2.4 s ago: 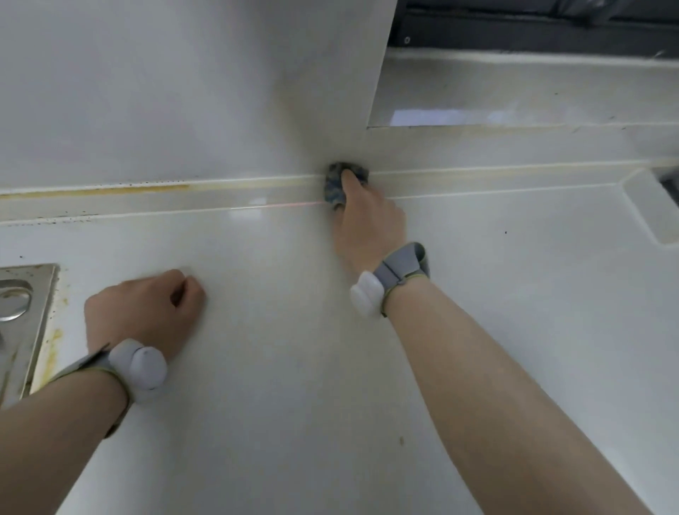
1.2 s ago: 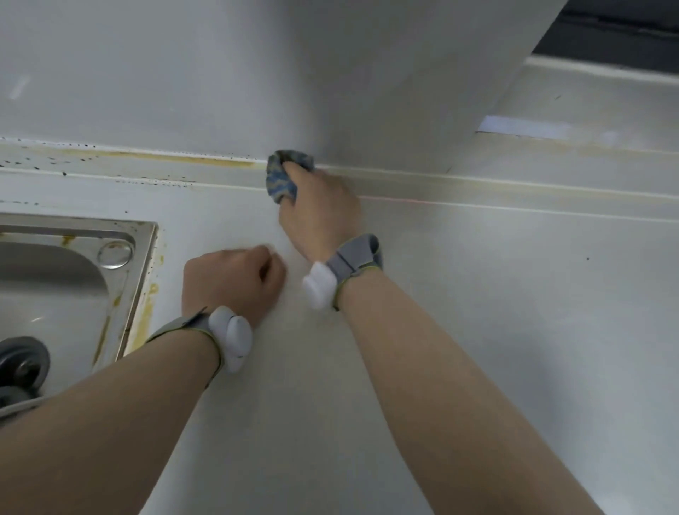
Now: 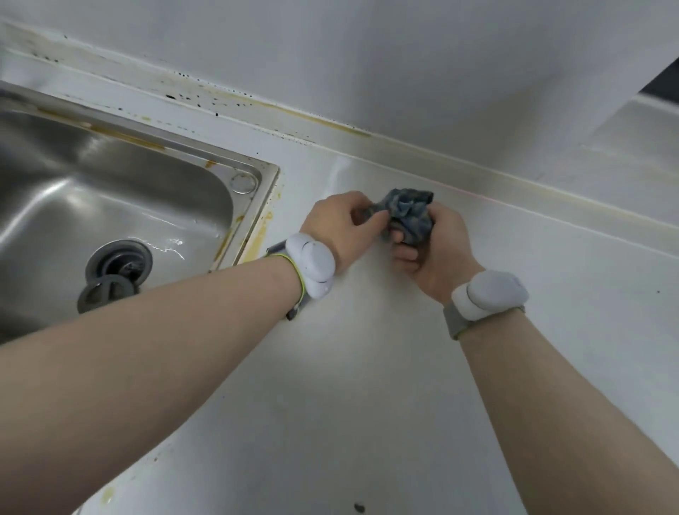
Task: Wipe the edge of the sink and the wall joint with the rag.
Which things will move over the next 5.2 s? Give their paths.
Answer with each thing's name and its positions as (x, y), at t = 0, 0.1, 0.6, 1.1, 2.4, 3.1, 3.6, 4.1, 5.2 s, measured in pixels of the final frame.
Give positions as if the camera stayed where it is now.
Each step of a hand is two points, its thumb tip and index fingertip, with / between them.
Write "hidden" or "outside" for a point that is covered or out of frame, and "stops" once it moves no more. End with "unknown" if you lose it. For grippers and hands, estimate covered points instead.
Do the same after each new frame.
blue-gray patterned rag: (408, 213) (387, 219) (364, 203) (417, 195) (368, 172) (321, 159) (439, 197) (425, 150) (473, 201)
left hand: (385, 210)/(373, 218) (357, 196)/(339, 224) (334, 199)/(335, 197) (348, 214)/(332, 230) (346, 223)/(328, 234) (345, 227)/(327, 234) (346, 224)/(328, 234) (348, 225)/(329, 233) (345, 224)/(325, 237)
right hand: (416, 211)/(391, 217) (411, 214)/(402, 223) (385, 202)/(384, 186) (415, 206)/(418, 195) (380, 186)/(359, 173) (337, 167)/(319, 161) (440, 202)/(448, 194) (416, 164)/(413, 166) (462, 198)/(485, 217)

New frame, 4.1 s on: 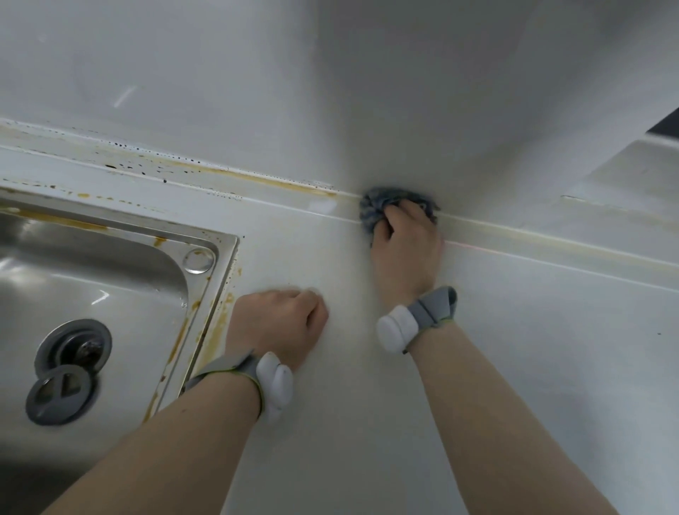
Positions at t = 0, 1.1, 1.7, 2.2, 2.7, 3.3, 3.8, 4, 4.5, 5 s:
blue-gray patterned rag: (395, 208) (452, 252) (426, 249) (499, 286) (497, 256) (427, 243) (404, 235) (402, 237) (394, 276) (358, 259)
left hand: (318, 299)/(296, 316) (314, 299)/(292, 319) (317, 297)/(288, 318) (361, 318)/(339, 331) (356, 313)/(333, 329) (356, 315)/(334, 329) (356, 316)/(336, 328) (353, 319)/(333, 330) (327, 321)/(296, 343) (136, 247)/(111, 286)
right hand: (387, 223)/(384, 225) (441, 253)/(467, 268) (418, 258)/(428, 255) (483, 296)/(477, 298) (475, 253)/(478, 264) (407, 247)/(406, 247) (387, 235)/(381, 233) (387, 240)/(382, 240) (387, 299)/(390, 297) (362, 277)/(373, 266)

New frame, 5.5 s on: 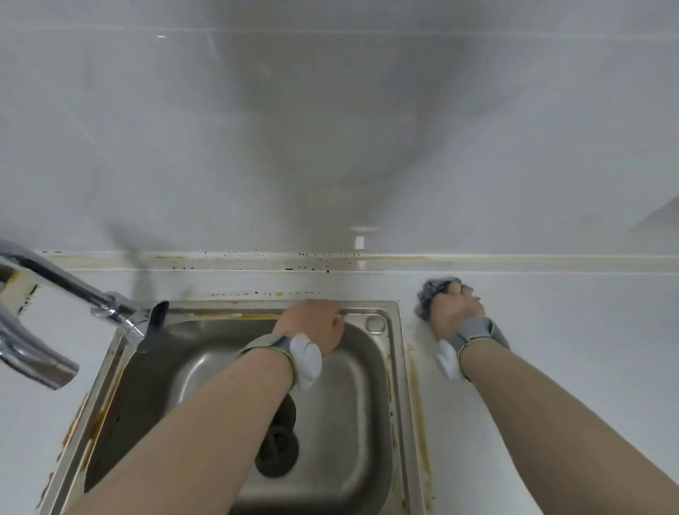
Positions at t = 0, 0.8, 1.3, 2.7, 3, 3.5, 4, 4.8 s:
blue-gray patterned rag: (437, 294) (453, 288) (481, 259) (368, 262) (420, 269) (426, 276) (425, 276) (341, 272)
left hand: (341, 312)/(336, 317) (388, 318)/(374, 298) (380, 317)/(369, 303) (384, 315)/(377, 294) (383, 316)/(375, 291) (378, 317)/(370, 294) (365, 308)/(357, 306) (279, 296)/(282, 303)
right hand: (440, 308)/(444, 304) (448, 294)/(450, 301) (489, 258)/(485, 273) (369, 259)/(373, 268) (433, 269)/(441, 276) (429, 282)/(434, 291) (423, 293)/(437, 291) (346, 281)/(341, 277)

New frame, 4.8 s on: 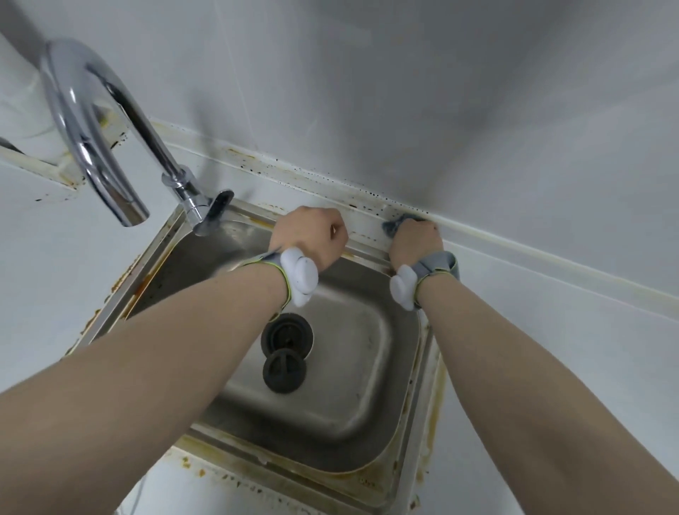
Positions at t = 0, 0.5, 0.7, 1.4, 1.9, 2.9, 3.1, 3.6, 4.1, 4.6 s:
blue-gray patterned rag: (401, 225) (330, 201) (345, 207) (449, 244) (324, 204) (402, 222) (412, 199) (339, 179) (446, 215) (377, 184)
left hand: (338, 224)/(338, 233) (280, 234)/(282, 238) (258, 237)/(259, 247) (300, 259)/(303, 248) (276, 269)/(292, 258) (299, 255)/(306, 252) (304, 256)/(311, 253) (288, 246)/(292, 246) (302, 254)/(305, 253) (302, 225)/(308, 217)
right hand: (404, 235)/(399, 230) (340, 216)/(339, 220) (357, 221)/(356, 226) (449, 268)/(451, 261) (332, 224)/(332, 230) (405, 229)/(411, 243) (411, 204)/(417, 211) (337, 181)/(338, 188) (432, 222)/(438, 236) (360, 193)/(359, 196)

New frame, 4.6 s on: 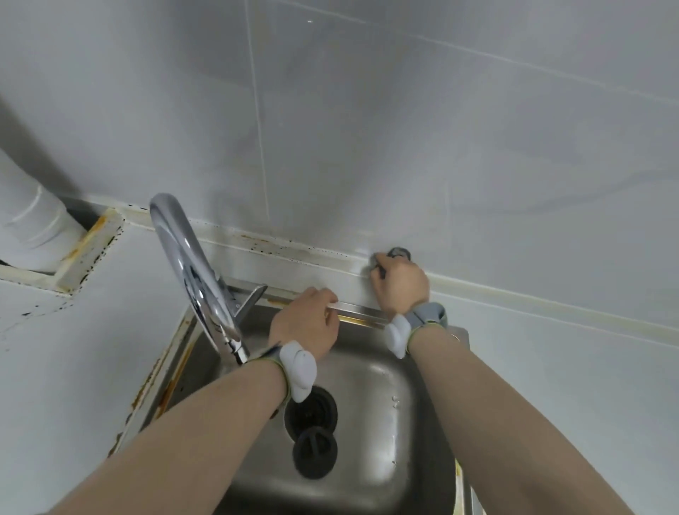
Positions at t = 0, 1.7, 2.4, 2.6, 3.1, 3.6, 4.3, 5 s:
blue-gray patterned rag: (393, 258) (486, 294) (358, 285) (370, 289) (381, 284) (352, 276) (364, 279) (315, 269)
right hand: (379, 269)/(376, 270) (489, 294)/(478, 288) (360, 280)/(351, 276) (398, 276)/(387, 268) (503, 313)/(500, 333) (501, 315)/(500, 335) (504, 319)/(502, 337) (336, 278)/(344, 284)

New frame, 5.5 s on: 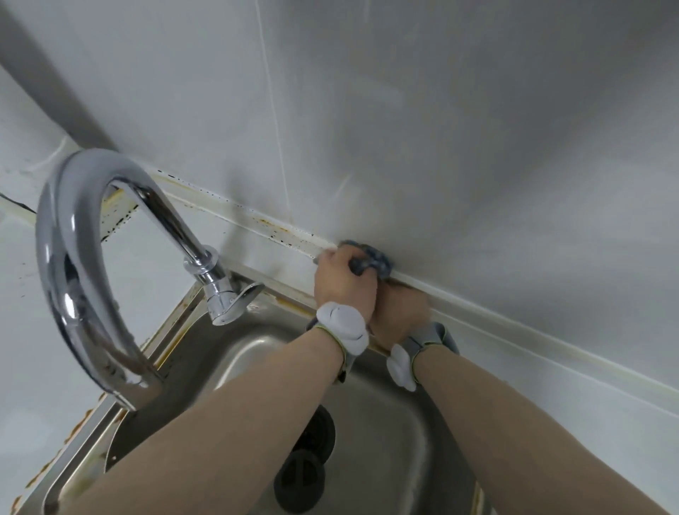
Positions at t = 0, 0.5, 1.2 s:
blue-gray patterned rag: (367, 260) (331, 245) (349, 253)
left hand: (366, 267)/(367, 256) (331, 250)/(337, 243) (349, 266)/(357, 254)
right hand: (365, 300)/(371, 300) (367, 285)/(376, 298) (370, 287)/(378, 296)

